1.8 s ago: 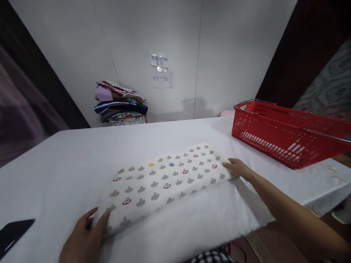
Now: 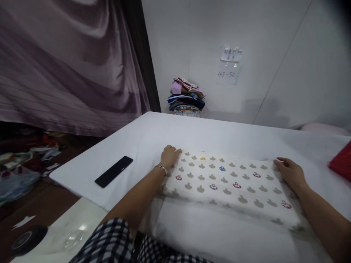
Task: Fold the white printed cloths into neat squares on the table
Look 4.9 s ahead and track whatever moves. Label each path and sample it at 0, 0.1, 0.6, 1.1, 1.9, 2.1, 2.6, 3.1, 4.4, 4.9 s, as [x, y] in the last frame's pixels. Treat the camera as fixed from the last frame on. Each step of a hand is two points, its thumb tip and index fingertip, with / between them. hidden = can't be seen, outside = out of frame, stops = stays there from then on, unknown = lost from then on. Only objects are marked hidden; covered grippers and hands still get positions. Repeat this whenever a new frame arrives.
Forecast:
white mushroom-print cloth: [226, 184] [226, 184] [224, 182] [222, 189] [222, 189] [222, 189] [222, 189] [222, 189] [218, 187] [214, 179]
left hand: [180, 149]/[177, 153] [178, 149]/[176, 152] [179, 152]/[176, 148] [184, 168]/[181, 158] [197, 179]/[193, 165] [196, 181]/[194, 167] [186, 166]/[181, 155] [188, 164]/[184, 153] [178, 155]/[173, 155] [174, 152]/[171, 151]
right hand: [276, 161]/[276, 159] [276, 160]/[275, 160] [267, 162]/[269, 156] [253, 171]/[252, 162] [209, 182]/[208, 167] [204, 186]/[204, 170] [204, 185]/[204, 170] [206, 182]/[207, 168] [284, 184]/[288, 188] [282, 160]/[286, 160]

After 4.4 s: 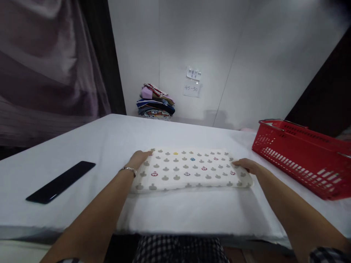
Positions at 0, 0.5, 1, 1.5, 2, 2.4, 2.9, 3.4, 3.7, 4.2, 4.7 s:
white mushroom-print cloth: [192, 169] [188, 163] [183, 157] [183, 158] [182, 161] [183, 159] [184, 162] [205, 149] [209, 139] [208, 148] [208, 149]
left hand: [153, 152]/[147, 154] [149, 150]/[145, 150] [150, 150]/[146, 153] [146, 160]/[144, 154] [147, 161]/[140, 154] [149, 160]/[141, 152] [143, 160]/[147, 158] [160, 134]/[154, 131] [208, 112]/[193, 109] [197, 147]/[195, 141] [210, 159]/[208, 154]
right hand: [232, 163]/[235, 165] [230, 146]/[232, 146] [205, 150]/[204, 147] [180, 174]/[177, 167] [159, 189]/[157, 175] [160, 188]/[159, 169] [145, 201]/[147, 172] [171, 164]/[170, 147] [212, 136]/[207, 133] [217, 147]/[216, 147] [228, 153]/[226, 153]

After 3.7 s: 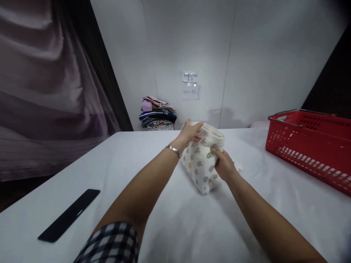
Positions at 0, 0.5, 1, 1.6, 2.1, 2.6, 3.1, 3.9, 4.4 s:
white mushroom-print cloth: [204, 159] [209, 165] [210, 164] [212, 166] [211, 169] [213, 172] [211, 173] [204, 175] [208, 176]
left hand: [203, 122]/[188, 119] [200, 159]/[197, 152] [215, 172]/[214, 165] [194, 150]/[190, 148] [192, 160]/[186, 166] [192, 173]/[190, 177] [191, 176]/[191, 178] [189, 177]/[190, 187] [190, 181]/[191, 190]
right hand: [211, 149]/[207, 144] [223, 156]/[221, 154] [236, 161]/[234, 161] [234, 164]/[237, 163] [233, 156]/[239, 151] [235, 171]/[237, 167] [233, 186]/[242, 173] [206, 169]/[209, 157] [193, 163]/[195, 155]

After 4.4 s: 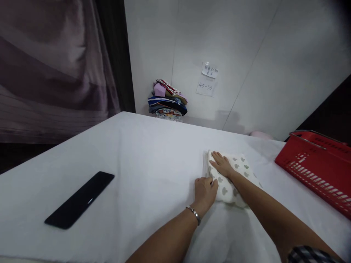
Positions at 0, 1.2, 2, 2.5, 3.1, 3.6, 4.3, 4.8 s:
white mushroom-print cloth: [230, 178] [233, 179] [232, 179] [216, 178] [213, 177] [209, 170] [215, 170] [213, 171]
left hand: [215, 180]/[215, 189] [214, 180]/[212, 187] [214, 179]/[207, 168] [192, 163]/[189, 153] [195, 167]/[183, 160] [189, 154]/[182, 147] [199, 194]/[202, 185] [194, 196]/[198, 191]
right hand: [211, 162]/[211, 154] [241, 161]/[242, 161] [250, 182]/[253, 175] [235, 196]/[239, 179] [244, 169]/[240, 168] [237, 174]/[233, 170] stops

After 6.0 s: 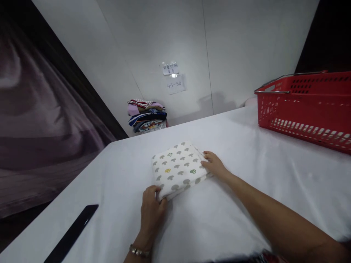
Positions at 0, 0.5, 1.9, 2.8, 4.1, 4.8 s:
white mushroom-print cloth: [179, 168] [179, 168] [180, 167] [179, 168] [189, 172] [185, 172]
left hand: [161, 197]/[159, 190] [161, 198]/[160, 191] [162, 181]/[155, 174] [161, 182]/[157, 176] [166, 159]/[166, 158] [169, 201]/[168, 185]
right hand: [203, 162]/[203, 162] [193, 154]/[197, 155] [193, 150]/[198, 151] [195, 156]/[201, 156] [203, 158]/[209, 164] [200, 160]/[205, 162]

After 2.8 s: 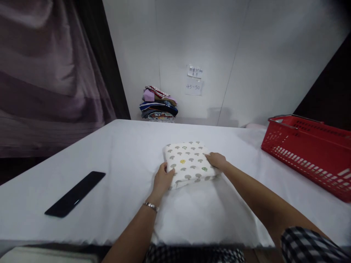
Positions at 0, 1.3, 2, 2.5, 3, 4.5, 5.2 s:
white mushroom-print cloth: [189, 162] [197, 168] [196, 167] [185, 166] [186, 167] [191, 166] [191, 153]
left hand: [173, 169]/[168, 163] [179, 150]/[177, 150] [181, 187]/[180, 173] [153, 169]/[158, 161] [180, 196]/[188, 177] [169, 152]/[164, 154] [172, 147]/[169, 150]
right hand: [205, 156]/[208, 157] [213, 160]/[216, 166] [211, 161]/[212, 164] [202, 169]/[202, 170] [207, 170]/[204, 170] [201, 152]/[203, 150] [204, 146]/[207, 145]

